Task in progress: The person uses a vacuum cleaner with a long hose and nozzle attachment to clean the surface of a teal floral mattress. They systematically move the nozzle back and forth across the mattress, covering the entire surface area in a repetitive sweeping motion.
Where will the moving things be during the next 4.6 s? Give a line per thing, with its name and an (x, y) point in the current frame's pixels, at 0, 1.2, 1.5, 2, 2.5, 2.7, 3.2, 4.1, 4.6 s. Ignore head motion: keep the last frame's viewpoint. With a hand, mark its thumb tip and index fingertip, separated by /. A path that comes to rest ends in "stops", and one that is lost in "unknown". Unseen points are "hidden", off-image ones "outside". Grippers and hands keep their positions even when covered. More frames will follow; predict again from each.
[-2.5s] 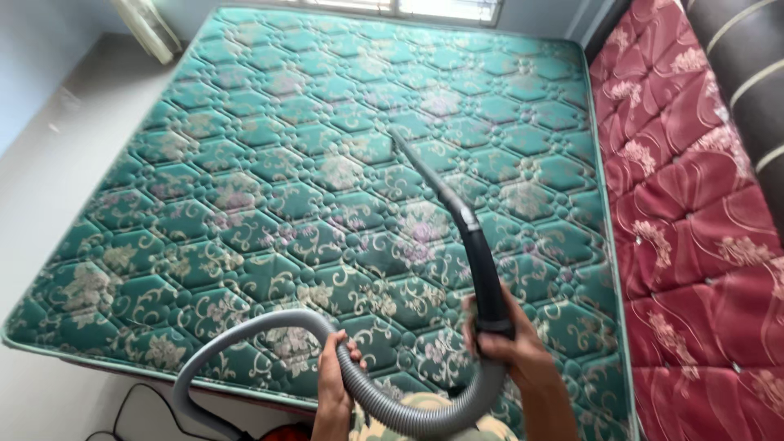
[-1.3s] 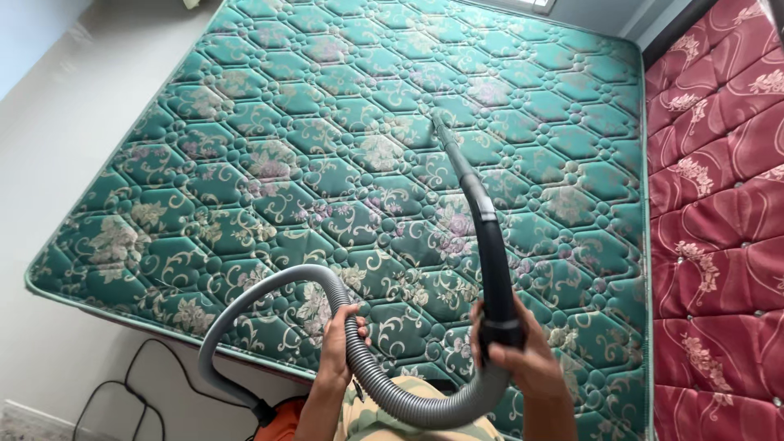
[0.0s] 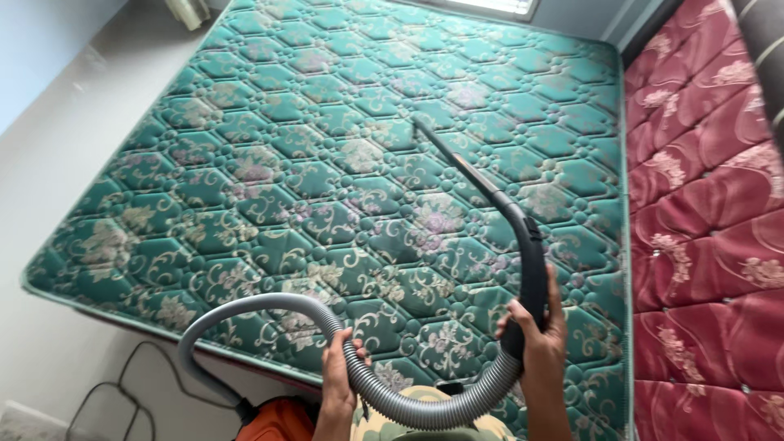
vacuum cleaner hose with black nozzle wand: (532, 260) (465, 256) (434, 259) (426, 258) (440, 262) (453, 260) (462, 274) (413, 262) (403, 249)
left hand: (347, 330)/(346, 336) (318, 330)/(322, 333) (320, 325)/(322, 328) (316, 336)/(316, 339) (315, 356)/(320, 359) (311, 358)/(312, 362) (300, 334)/(294, 330) (280, 320)/(273, 319) (273, 315)/(268, 312)
right hand: (509, 305)/(545, 264) (451, 323)/(478, 258) (423, 313)/(448, 255) (421, 308)/(432, 254) (436, 296)/(444, 258) (446, 285)/(460, 249) (448, 295)/(468, 255) (395, 290)/(414, 237) (389, 278)/(405, 227)

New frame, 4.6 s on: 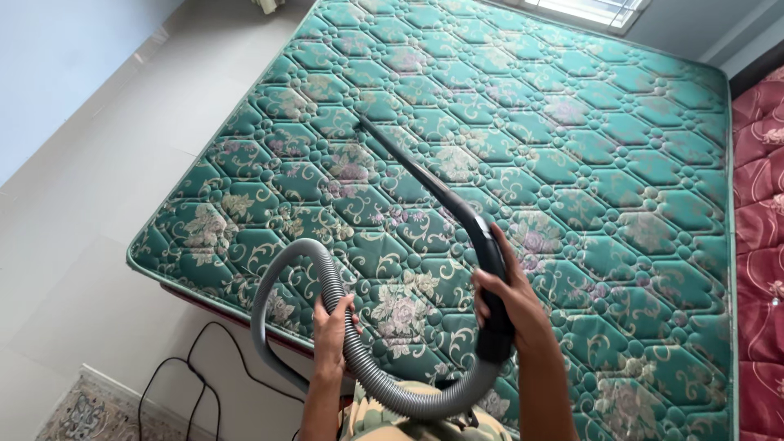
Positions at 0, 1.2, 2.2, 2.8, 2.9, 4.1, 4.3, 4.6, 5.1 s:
vacuum cleaner hose with black nozzle wand: (488, 251) (480, 262) (548, 282) (540, 266) (549, 257) (536, 233) (515, 230) (515, 225) (542, 228)
left hand: (350, 296)/(343, 293) (359, 316)/(348, 313) (379, 326)/(371, 322) (378, 314)/(370, 308) (373, 307)/(365, 302) (351, 275)/(345, 276) (358, 273)/(352, 273) (363, 268)/(353, 264) (357, 267)/(351, 266)
right hand: (480, 278)/(496, 229) (476, 276)/(484, 241) (551, 302)/(560, 264) (532, 290)/(550, 251) (539, 283)/(556, 245) (532, 255)/(543, 221) (512, 252)/(528, 222) (509, 246)/(530, 219) (525, 247)/(557, 217)

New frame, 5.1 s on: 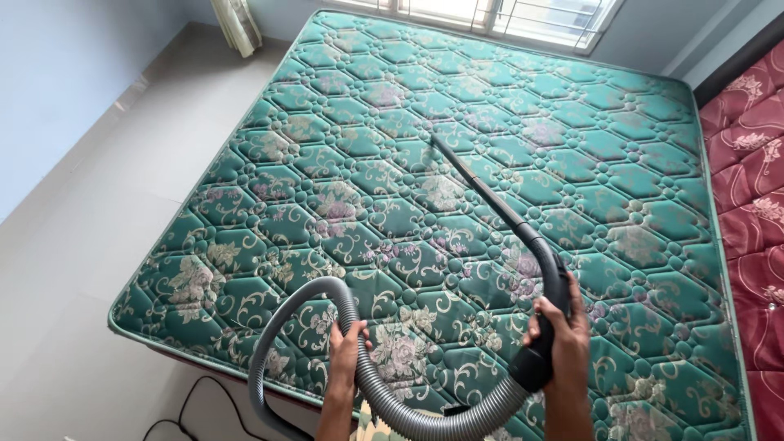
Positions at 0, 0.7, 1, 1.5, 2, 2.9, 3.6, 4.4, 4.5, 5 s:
vacuum cleaner hose with black nozzle wand: (554, 279) (482, 272) (471, 265) (488, 267) (508, 268) (526, 303) (562, 344) (594, 338) (590, 334) (591, 341)
left hand: (363, 321)/(356, 319) (374, 322)/(364, 318) (375, 321)/(363, 320) (367, 317)/(359, 317) (363, 317)/(357, 317) (366, 339)/(357, 336) (388, 361)/(381, 358) (439, 384)/(427, 381) stops
right hand: (542, 302)/(569, 269) (466, 297)/(492, 250) (459, 295)/(485, 248) (472, 291)/(495, 245) (493, 295)/(517, 251) (512, 325)/(542, 291) (554, 373)/(582, 333) (598, 382)/(619, 329) (592, 374)/(612, 322) (605, 392)/(617, 323)

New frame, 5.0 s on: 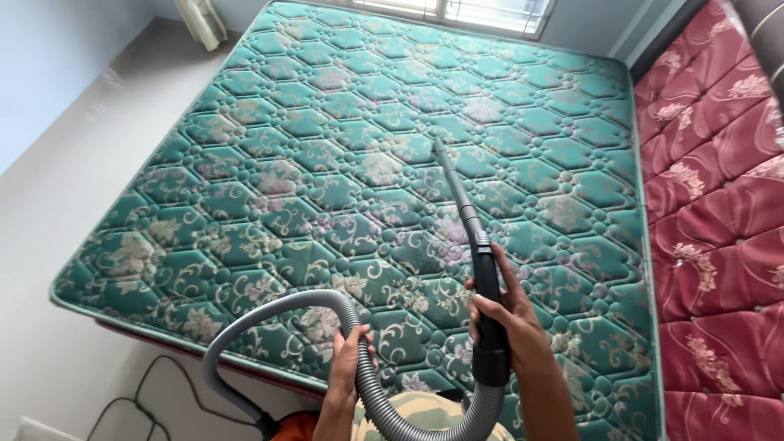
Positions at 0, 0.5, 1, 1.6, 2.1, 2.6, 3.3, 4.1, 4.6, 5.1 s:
vacuum cleaner hose with black nozzle wand: (485, 269) (457, 265) (430, 246) (422, 258) (470, 253) (466, 255) (473, 277) (454, 271) (433, 252) (435, 226)
left hand: (365, 326)/(359, 327) (350, 320)/(345, 318) (334, 312)/(328, 312) (314, 314)/(311, 311) (319, 315)/(314, 315) (332, 325)/(324, 326) (342, 330)/(334, 331) (343, 325)/(338, 325) (338, 310)/(331, 311) (327, 279)/(321, 281)
right hand: (477, 301)/(495, 245) (445, 291)/(466, 240) (415, 269)/(440, 225) (402, 282)/(433, 234) (453, 268)/(481, 232) (449, 278)/(476, 243) (460, 300)/(482, 257) (441, 297)/(463, 251) (417, 271)/(441, 227) (417, 241)/(439, 203)

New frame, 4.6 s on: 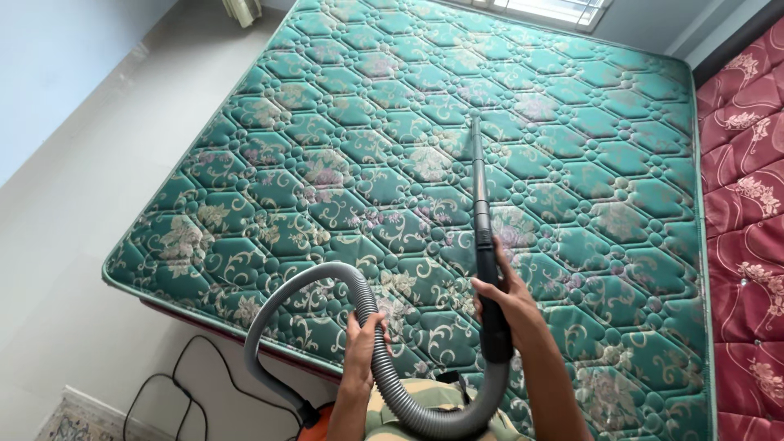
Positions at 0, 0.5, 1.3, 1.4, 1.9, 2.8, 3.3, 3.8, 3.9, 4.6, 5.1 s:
vacuum cleaner hose with black nozzle wand: (486, 261) (489, 233) (493, 246) (499, 247) (513, 272) (516, 274) (509, 267) (503, 267) (507, 269) (482, 250) (498, 256)
left hand: (382, 314)/(373, 313) (371, 281)/(363, 281) (367, 286)/(360, 288) (366, 287)/(361, 288) (364, 306)/(365, 308) (358, 328)/(355, 326) (353, 320)/(351, 321) (347, 314)/(346, 317) (342, 313)/(343, 315) (333, 298)/(331, 300) (337, 291)/(338, 291)
right hand: (473, 283)/(497, 235) (473, 250)/(495, 210) (480, 267)/(501, 228) (482, 266)/(501, 228) (507, 307)/(517, 253) (518, 301)/(510, 276) (511, 289)/(505, 275) (506, 283)/(495, 269) (509, 295)/(498, 274) (480, 270)/(487, 237) (497, 278)/(498, 245)

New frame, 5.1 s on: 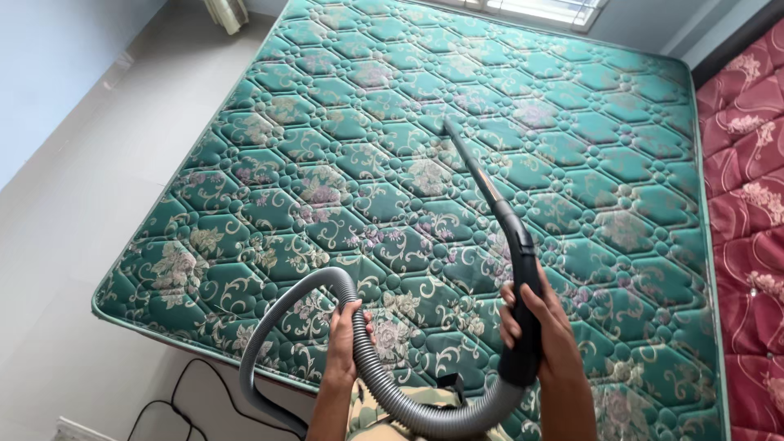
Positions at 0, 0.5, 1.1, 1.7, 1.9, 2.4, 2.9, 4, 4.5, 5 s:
vacuum cleaner hose with black nozzle wand: (524, 267) (512, 258) (524, 279) (563, 306) (595, 330) (575, 337) (546, 343) (447, 300) (425, 295) (444, 288)
left hand: (357, 302)/(357, 301) (352, 296)/(350, 299) (356, 308)/(352, 311) (384, 330)/(374, 329) (405, 342)/(396, 342) (431, 370)/(420, 370) (423, 389)/(413, 390) (345, 359)/(337, 361) (321, 333)/(314, 338) (332, 323)/(324, 324)
right hand: (527, 291)/(525, 257) (509, 283)/(504, 262) (517, 304)/(518, 284) (553, 323)/(579, 297) (589, 355)/(612, 316) (581, 365)/(587, 313) (562, 387)/(556, 326) (449, 334)/(448, 278) (422, 322)/(429, 273) (441, 314)/(449, 270)

